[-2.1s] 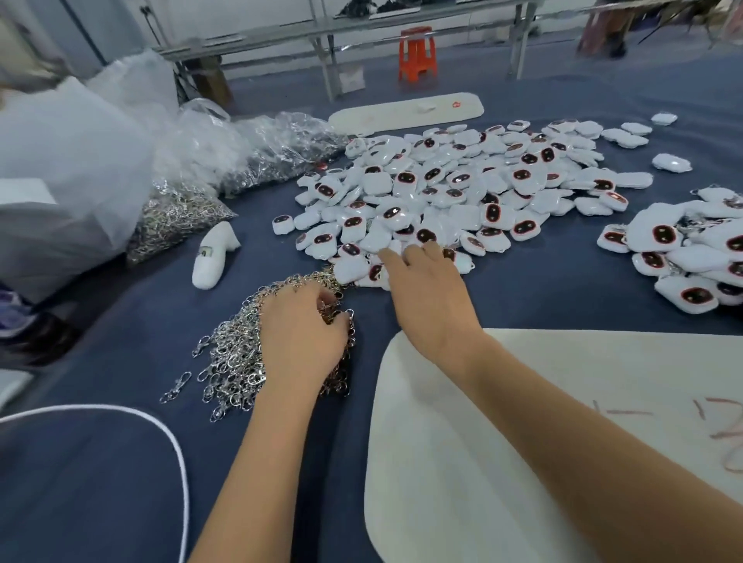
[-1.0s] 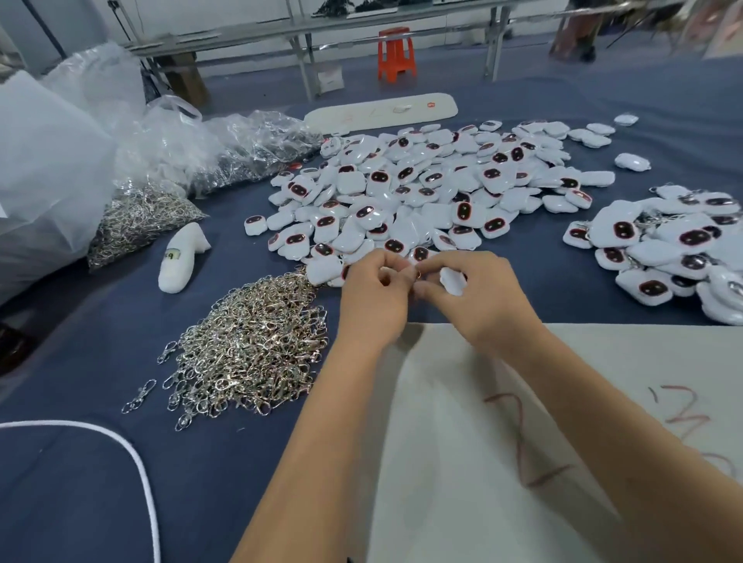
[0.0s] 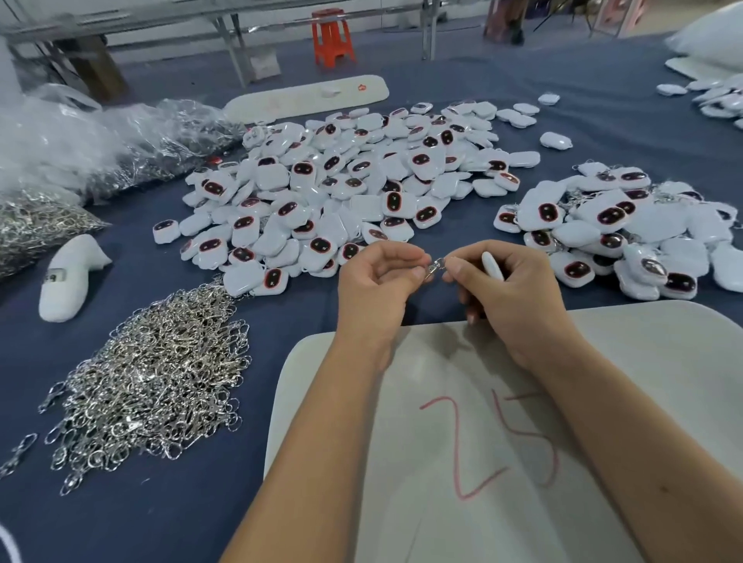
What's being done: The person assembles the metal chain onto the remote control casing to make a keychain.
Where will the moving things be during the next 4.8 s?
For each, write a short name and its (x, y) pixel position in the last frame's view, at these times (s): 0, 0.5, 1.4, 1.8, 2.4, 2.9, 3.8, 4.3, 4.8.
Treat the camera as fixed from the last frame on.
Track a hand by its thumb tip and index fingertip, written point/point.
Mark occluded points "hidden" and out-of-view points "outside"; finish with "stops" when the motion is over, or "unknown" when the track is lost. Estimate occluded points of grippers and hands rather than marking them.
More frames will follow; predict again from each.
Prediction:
white remote casing with red-black button panel: (492, 267) (488, 271) (490, 271) (488, 273) (489, 274) (501, 265) (476, 252) (481, 257) (476, 259)
small metal keychain clasp: (435, 267) (443, 266) (446, 277) (446, 279) (447, 274) (454, 272) (455, 271) (455, 286) (452, 289)
left hand: (417, 279)/(420, 260) (439, 273)/(439, 273) (438, 268)/(445, 271) (431, 269)/(440, 275) (428, 261)/(439, 271) (439, 253)/(445, 259) (438, 272)/(447, 280) (442, 276)/(451, 284) (430, 276)/(443, 285)
right hand: (450, 263)/(447, 273) (451, 267)/(445, 267) (455, 267)/(449, 272) (451, 270)/(446, 273) (460, 257)/(455, 266) (459, 255)/(455, 260) (477, 240)/(476, 233) (481, 241)/(475, 236) (474, 246)/(469, 246)

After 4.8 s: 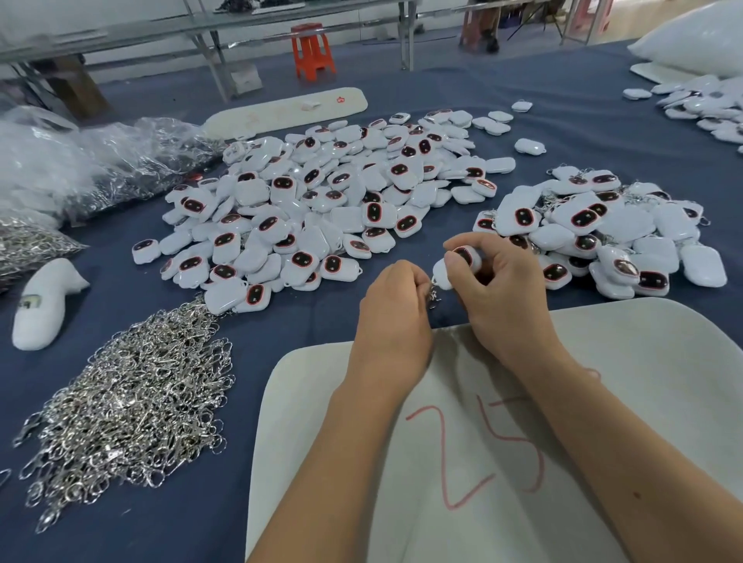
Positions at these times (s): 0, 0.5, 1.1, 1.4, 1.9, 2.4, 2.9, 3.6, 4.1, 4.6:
white remote casing with red-black button panel: (455, 267) (455, 264) (453, 263) (451, 265) (434, 270) (447, 256) (432, 256) (436, 260) (438, 256) (446, 255)
small metal keychain clasp: (433, 297) (431, 286) (428, 271) (429, 274) (431, 277) (434, 280) (408, 272) (410, 270) (412, 281) (419, 271)
left hand: (411, 285)/(424, 294) (415, 280)/(424, 284) (425, 271)/(426, 260) (419, 277)/(426, 275) (399, 291)/(402, 300) (423, 275)/(418, 272) (403, 264)/(401, 259) (396, 275)/(405, 269) (399, 265)/(411, 267) (407, 271)/(412, 274)
right hand: (452, 254)/(447, 255) (459, 249)/(449, 250) (460, 243)/(450, 247) (460, 242)/(449, 251) (420, 272)/(422, 258) (456, 241)/(441, 236) (438, 265)/(424, 246) (440, 263)/(429, 248) (443, 258)/(433, 245) (449, 254)/(440, 240)

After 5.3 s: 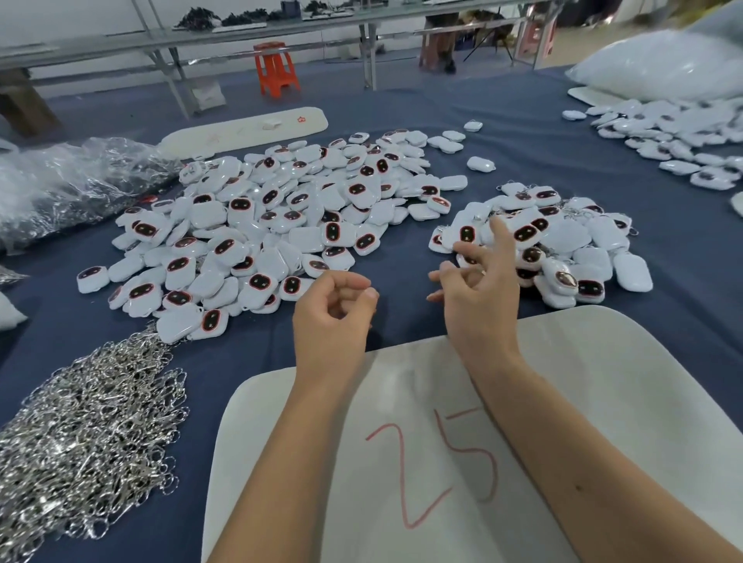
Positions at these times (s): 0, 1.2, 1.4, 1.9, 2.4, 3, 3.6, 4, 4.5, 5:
white remote casing with red-black button panel: (296, 288) (286, 323) (290, 326) (301, 336) (316, 348) (411, 332) (325, 350) (389, 326) (404, 338) (406, 355)
small metal keychain clasp: hidden hidden (173, 378) (167, 402) (281, 317) (386, 307) (375, 306) (367, 305) (376, 310) (380, 294)
left hand: (367, 292)/(366, 286) (224, 315)/(225, 308) (196, 413)/(195, 377) (170, 417)/(166, 401) (280, 328)/(270, 347) (356, 377)/(344, 333) (196, 373)/(172, 373) (360, 302)/(362, 299) (370, 304)/(373, 308) (373, 302)/(379, 299)
right hand: (451, 263)/(490, 215) (283, 313)/(303, 297) (252, 343)/(247, 338) (177, 413)/(200, 417) (295, 298)/(292, 321) (385, 283)/(392, 306) (305, 335)/(310, 344) (372, 304)/(361, 305) (381, 302)/(375, 301) (389, 296)/(383, 295)

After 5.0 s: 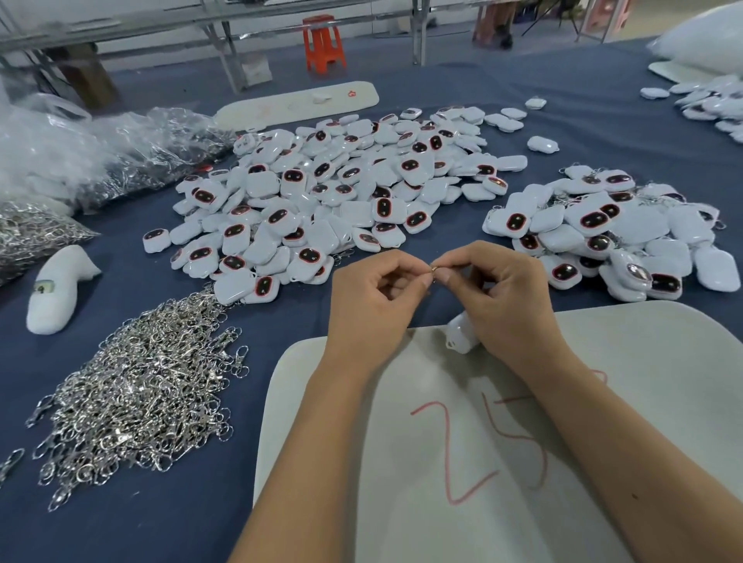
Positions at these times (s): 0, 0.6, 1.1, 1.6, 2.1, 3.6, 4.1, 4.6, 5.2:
white remote casing with red-black button panel: (462, 333) (462, 333) (462, 333) (462, 333) (462, 333) (462, 333) (462, 337) (495, 255) (469, 254)
small metal keychain clasp: (433, 272) (431, 281) (436, 282) (436, 289) (435, 268) (447, 277) (405, 271) (422, 279) (436, 289)
left hand: (425, 280)/(432, 277) (416, 283)/(426, 289) (424, 272)/(431, 278) (420, 278)/(430, 287) (425, 265)/(441, 269) (431, 266)/(440, 275) (388, 262)/(393, 273) (405, 272)/(420, 277) (422, 283)/(431, 287)
right hand: (442, 275)/(436, 273) (442, 280)/(432, 281) (443, 272)/(434, 273) (452, 269)/(443, 277) (451, 263)/(444, 268) (456, 265)/(447, 267) (432, 268)/(450, 298) (457, 255)/(468, 263) (456, 262)/(460, 234)

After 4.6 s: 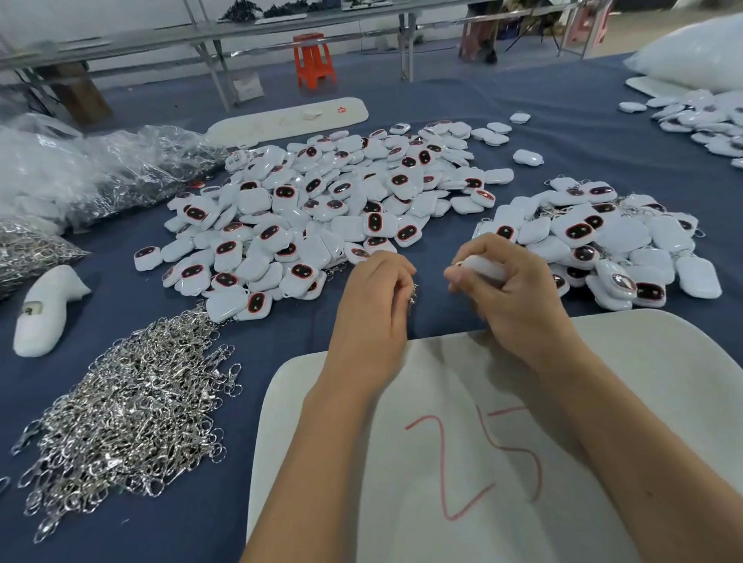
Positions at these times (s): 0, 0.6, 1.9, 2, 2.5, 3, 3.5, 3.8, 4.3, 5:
white remote casing with red-black button panel: (483, 269) (458, 269) (457, 276) (457, 276) (454, 278) (461, 273) (458, 271) (451, 273) (449, 281) (471, 271)
small metal keychain clasp: (413, 293) (427, 302) (428, 309) (428, 309) (428, 308) (435, 293) (433, 296) (429, 300) (435, 298) (443, 295)
left hand: (396, 286)/(411, 291) (413, 296)/(423, 301) (411, 299)/(420, 303) (412, 299)/(420, 303) (402, 314)/(421, 308) (421, 289)/(432, 296) (422, 295)/(430, 299) (415, 303)/(424, 308) (421, 310)/(426, 321) (432, 298)/(439, 298)
right hand: (447, 269)/(458, 276) (447, 275)/(449, 248) (448, 274)/(457, 259) (447, 273)/(456, 260) (442, 276)/(453, 261) (448, 267)/(467, 258) (450, 269)/(461, 255) (441, 277)/(450, 258) (443, 281)/(444, 263) (462, 275)/(458, 261)

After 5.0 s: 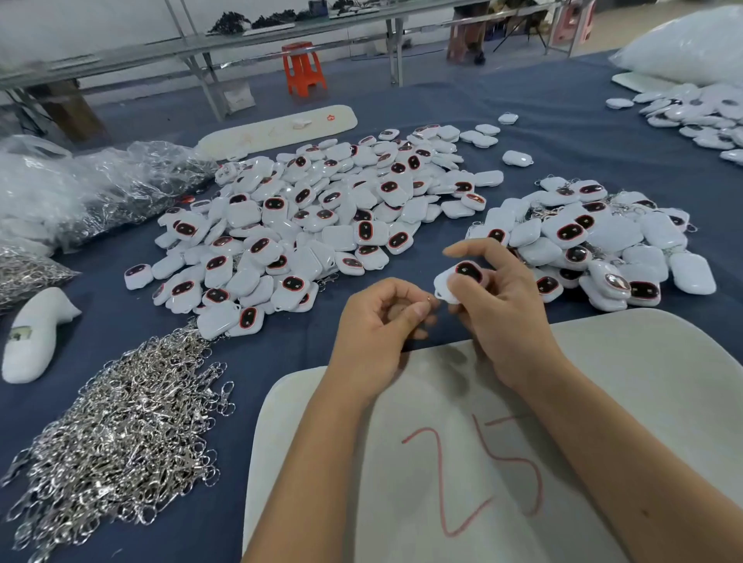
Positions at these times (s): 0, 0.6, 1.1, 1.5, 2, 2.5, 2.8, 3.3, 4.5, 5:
white remote casing with red-black button panel: (461, 280) (441, 305) (448, 301) (445, 303) (450, 297) (456, 289) (449, 296) (462, 275) (468, 282) (456, 284)
small metal keychain clasp: (435, 303) (414, 291) (418, 303) (419, 311) (418, 301) (427, 284) (420, 296) (435, 305) hidden hidden
left hand: (424, 306)/(431, 307) (406, 290)/(411, 291) (408, 298)/(419, 302) (403, 302)/(415, 307) (396, 294)/(412, 299) (410, 283)/(425, 288) (401, 287)/(412, 293) (415, 296)/(427, 305) (428, 302)/(429, 308) (421, 302)/(425, 309)
right hand: (454, 282)/(449, 269) (420, 294)/(417, 306) (428, 293)/(426, 304) (425, 298)/(422, 307) (427, 290)/(427, 301) (436, 280)/(434, 293) (430, 283)/(424, 295) (459, 266)/(444, 255) (456, 278)/(445, 272) (448, 279)/(437, 274)

